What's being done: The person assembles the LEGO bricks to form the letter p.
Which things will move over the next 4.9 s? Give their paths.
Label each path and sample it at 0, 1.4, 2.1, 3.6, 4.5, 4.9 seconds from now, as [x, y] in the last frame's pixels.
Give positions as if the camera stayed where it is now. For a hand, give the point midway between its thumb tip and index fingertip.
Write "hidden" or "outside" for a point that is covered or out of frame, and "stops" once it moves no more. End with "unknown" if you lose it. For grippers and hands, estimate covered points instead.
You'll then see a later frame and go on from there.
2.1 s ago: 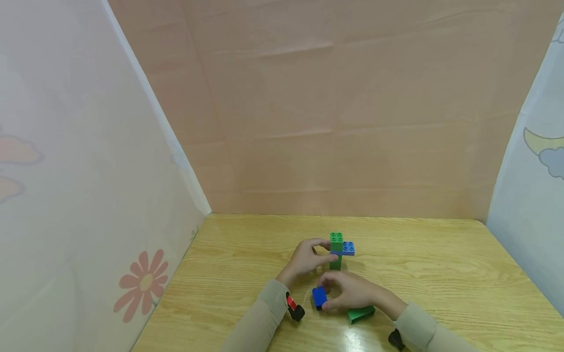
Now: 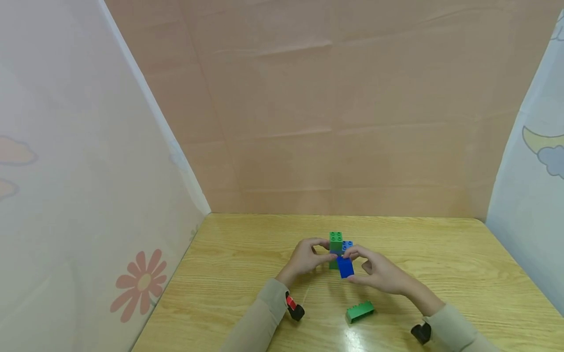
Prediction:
dark blue square brick: [345, 266] [355, 237] stops
right hand: [351, 271] [361, 240] [361, 241] [360, 243] [369, 256] [370, 270]

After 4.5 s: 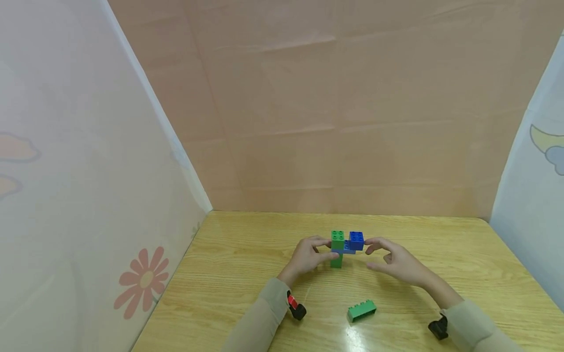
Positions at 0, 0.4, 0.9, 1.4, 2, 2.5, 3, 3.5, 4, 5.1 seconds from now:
long green brick: [361, 310] [361, 310] [361, 310] [361, 310] [361, 310] [363, 307] [361, 286] [359, 263] [355, 246] [347, 232]
right hand: [371, 256] [372, 269] [372, 290] [373, 305] [375, 313] [378, 311] [375, 292] [372, 271] [368, 253] [360, 239]

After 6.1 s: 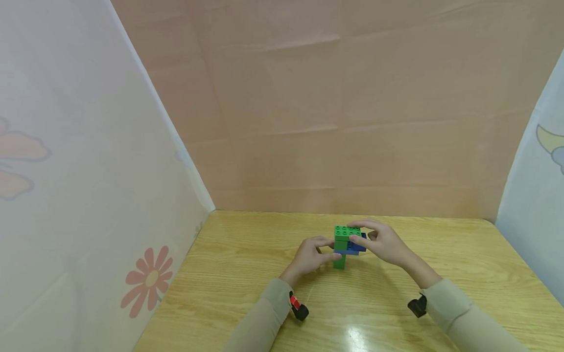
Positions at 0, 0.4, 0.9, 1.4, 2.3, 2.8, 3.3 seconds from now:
right hand: [356, 234] [355, 235] [354, 235] [358, 235] [367, 241] [367, 239] [364, 250]

